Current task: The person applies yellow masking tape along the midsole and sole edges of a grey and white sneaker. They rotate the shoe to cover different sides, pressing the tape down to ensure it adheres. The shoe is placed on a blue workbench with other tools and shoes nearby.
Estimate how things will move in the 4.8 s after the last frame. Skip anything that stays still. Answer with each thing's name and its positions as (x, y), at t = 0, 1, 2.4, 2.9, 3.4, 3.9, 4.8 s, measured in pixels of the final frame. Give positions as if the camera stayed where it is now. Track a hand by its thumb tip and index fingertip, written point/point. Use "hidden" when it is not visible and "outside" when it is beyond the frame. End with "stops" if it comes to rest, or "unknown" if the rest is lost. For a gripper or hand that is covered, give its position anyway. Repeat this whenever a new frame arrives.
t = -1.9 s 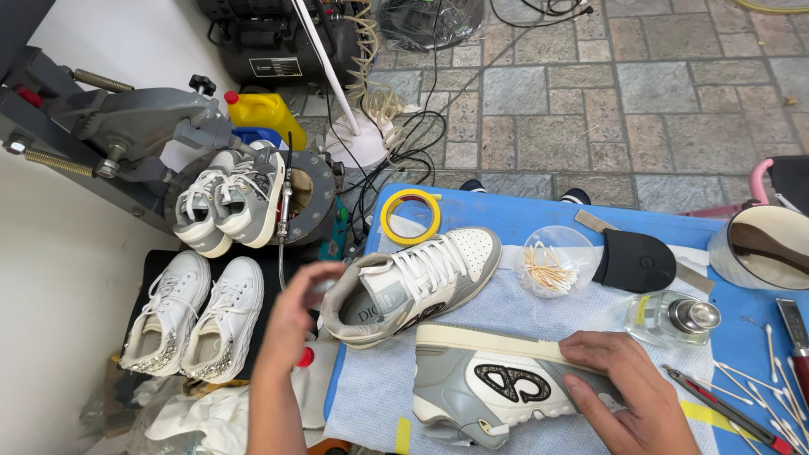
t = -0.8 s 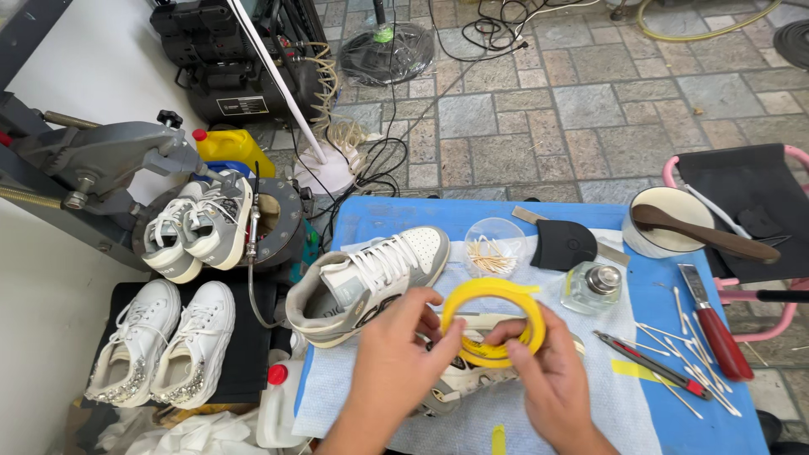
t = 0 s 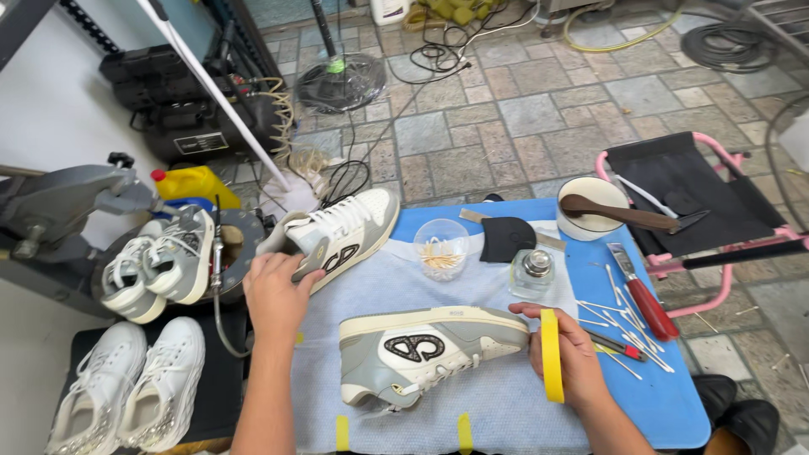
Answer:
grey and white sneaker: (427, 354) (425, 332) (388, 325) stops
yellow masking tape roll: (551, 355) (547, 359) (522, 359) (522, 359) (516, 371) (519, 336) (527, 289)
clear plastic cup of cotton swabs: (441, 249) (441, 249) (427, 237) (434, 237) stops
glass bottle with metal pump cap: (532, 273) (532, 273) (526, 187) (532, 195) stops
red and grey utility knife: (612, 344) (612, 344) (612, 344) (612, 344) (577, 327) (591, 325) (606, 328)
left hand: (324, 274)/(303, 260) (412, 383)/(411, 294) (433, 264)/(419, 198) (441, 265)/(424, 197) (505, 415)/(505, 395) (535, 383)/(520, 359) (512, 330)/(511, 290)
right hand: (544, 331)/(526, 312) (544, 341)/(542, 321) (513, 206)/(533, 164) (524, 223)/(534, 169) (582, 347)/(588, 328) (622, 298)/(633, 281) (601, 337)/(603, 323)

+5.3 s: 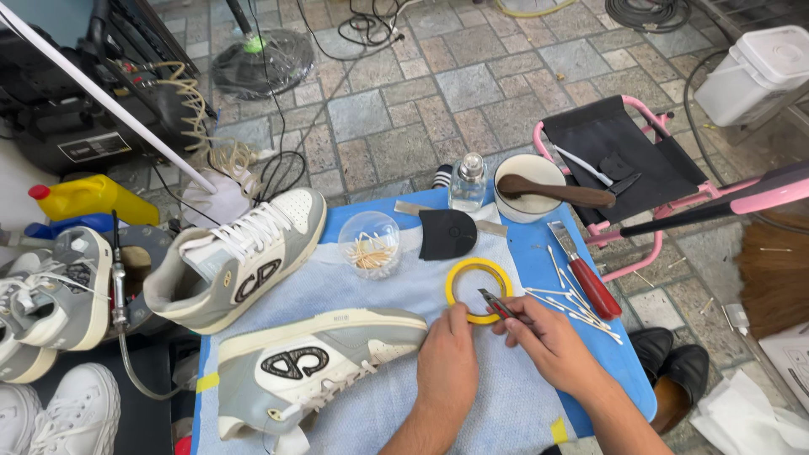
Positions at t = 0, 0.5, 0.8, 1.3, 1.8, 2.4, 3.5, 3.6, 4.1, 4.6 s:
yellow masking tape roll: (479, 291) (502, 266) (499, 267) (501, 267) (501, 267) (501, 267) (506, 288) (492, 292) (448, 332) (417, 318)
red and grey utility knife: (512, 313) (531, 306) (529, 313) (530, 316) (529, 316) (567, 296) (564, 348) stops
left hand: (471, 328)/(463, 313) (490, 309)/(485, 303) (487, 310)/(481, 309) (488, 316)/(482, 315) (488, 314)/(481, 315) (478, 310)/(462, 306) (484, 325)/(478, 319) (471, 332)/(464, 328) (400, 350)/(393, 345) (335, 334)/(325, 330)
right hand: (510, 324)/(499, 308) (529, 316)/(525, 298) (531, 324)/(521, 303) (534, 331)/(523, 318) (529, 331)/(525, 319) (563, 310)/(569, 297) (505, 337)/(506, 307) (496, 340)/(496, 312) (454, 335)/(464, 325) (434, 318)/(441, 289)

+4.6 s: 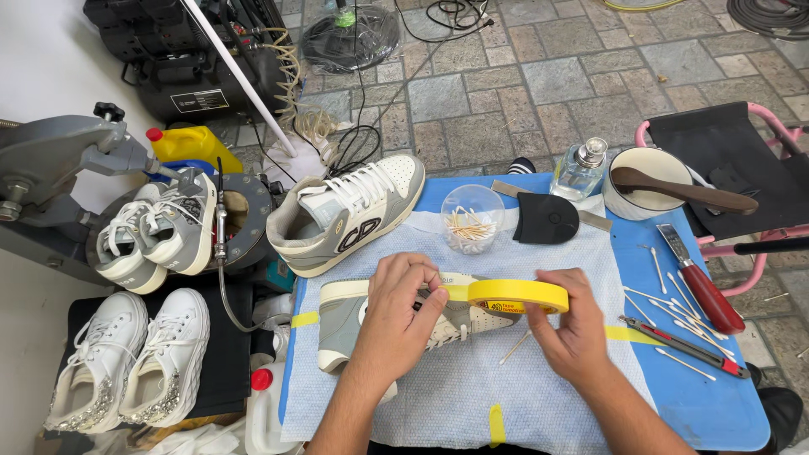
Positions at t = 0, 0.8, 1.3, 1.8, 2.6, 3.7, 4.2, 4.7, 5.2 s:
grey and white sneaker: (407, 321) (402, 342) (407, 346) stops
yellow masking tape roll: (518, 297) (526, 359) (544, 361) (544, 357) (545, 356) (546, 365) (548, 364) (545, 362) (556, 364)
left hand: (444, 294)/(433, 290) (448, 337)/(436, 335) (456, 343)/(446, 342) (455, 339)/(444, 342) (456, 343)/(444, 344) (455, 348)/(442, 353) (453, 345)/(436, 317) (446, 336)/(437, 334) (450, 335)/(438, 307)
right hand: (529, 303)/(542, 275) (517, 368)/(543, 351) (529, 366)/(560, 349) (530, 368)/(564, 347) (533, 368)/(565, 349) (532, 359)/(565, 352) (535, 354)/(564, 348) (538, 353)/(563, 349) (554, 357)/(581, 357)

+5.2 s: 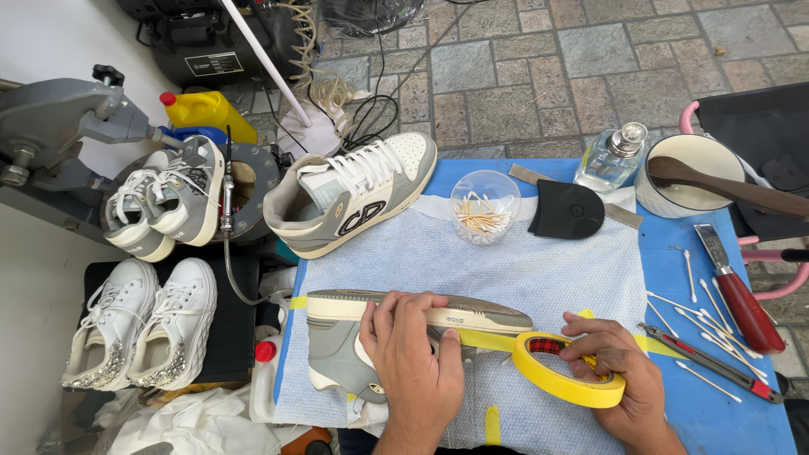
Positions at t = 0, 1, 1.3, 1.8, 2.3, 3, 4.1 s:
left hand: (453, 334)/(441, 303) (472, 343)/(455, 303) (472, 334)/(456, 305) (473, 330)/(455, 303) (487, 333)/(451, 296) (498, 329)/(460, 283) (500, 329)/(462, 293)
right hand: (567, 361)/(597, 365) (581, 370)/(607, 371) (580, 366)/(605, 368) (581, 361)/(600, 364) (580, 357)/(595, 357) (588, 393)/(593, 366) (580, 374)/(590, 366)

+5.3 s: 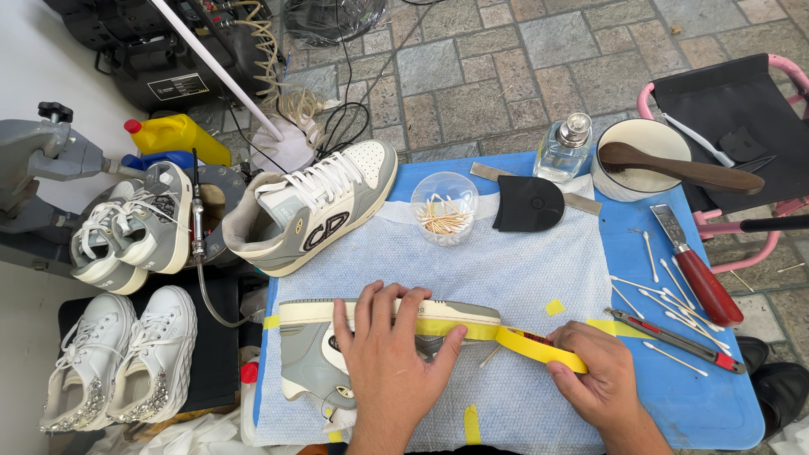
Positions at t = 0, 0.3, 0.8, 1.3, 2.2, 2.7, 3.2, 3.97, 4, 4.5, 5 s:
grey and white sneaker: (379, 349) (377, 349) (379, 336) (374, 342) (486, 440) (492, 447) (494, 447) outside outside outside (490, 435)
yellow masking tape roll: (541, 349) (539, 347) (539, 342) (534, 337) (519, 330) (535, 341) (532, 334) (486, 416) (488, 415) (524, 375) (557, 368)
left hand: (461, 332)/(423, 299) (489, 333)/(457, 299) (413, 321)/(431, 281) (458, 352)/(448, 295) (507, 442)/(452, 353) (498, 451)/(469, 361) outside/(474, 363) outside/(421, 423) outside/(422, 425) (406, 423)/(438, 379) (429, 306)/(444, 312)
right hand: (545, 363)/(559, 357) (547, 361)/(553, 355) (554, 352)/(549, 349) (545, 359)/(549, 338) (489, 316)/(487, 297) (511, 311)/(510, 294) (516, 309)/(513, 299) (484, 392)/(486, 383) (486, 392)/(488, 383) (506, 356)/(493, 367) (522, 358)/(509, 371)

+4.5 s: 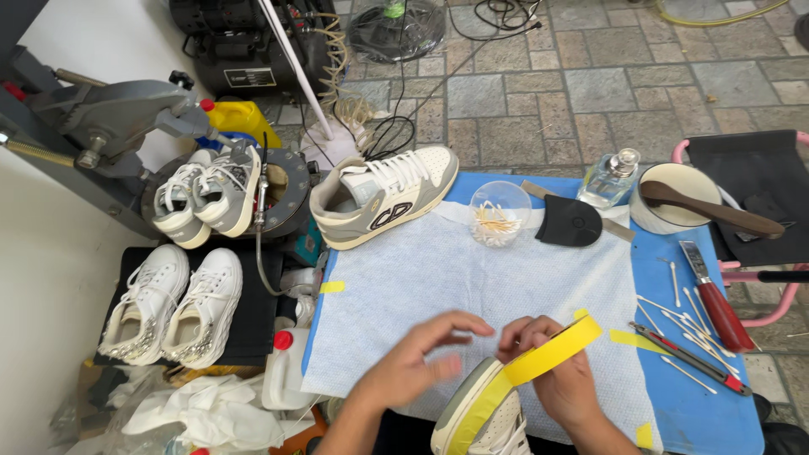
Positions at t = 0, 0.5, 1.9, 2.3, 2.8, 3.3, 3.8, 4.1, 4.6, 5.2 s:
grey and white sneaker: (484, 417) (517, 398) (524, 386) (508, 422) (507, 450) outside outside outside outside outside
yellow masking tape roll: (552, 350) (582, 347) (589, 338) (574, 356) (579, 391) (588, 417) (585, 413) (581, 411) (570, 407) (564, 415)
left hand: (459, 361)/(486, 332) (481, 275)/(490, 285) (322, 263)/(305, 264) (513, 450)/(485, 347) outside/(520, 390) outside/(518, 405) outside/(518, 404) outside/(518, 404) outside/(513, 406) outside/(509, 416)
right hand: (538, 331)/(523, 342) (552, 336)/(537, 347) (548, 321)/(520, 360) (543, 340)/(504, 368) (569, 360)/(555, 368) (572, 371)/(559, 381) (564, 360)/(558, 372) (561, 361)/(555, 372) (553, 362)/(549, 374) (551, 375)/(545, 389)

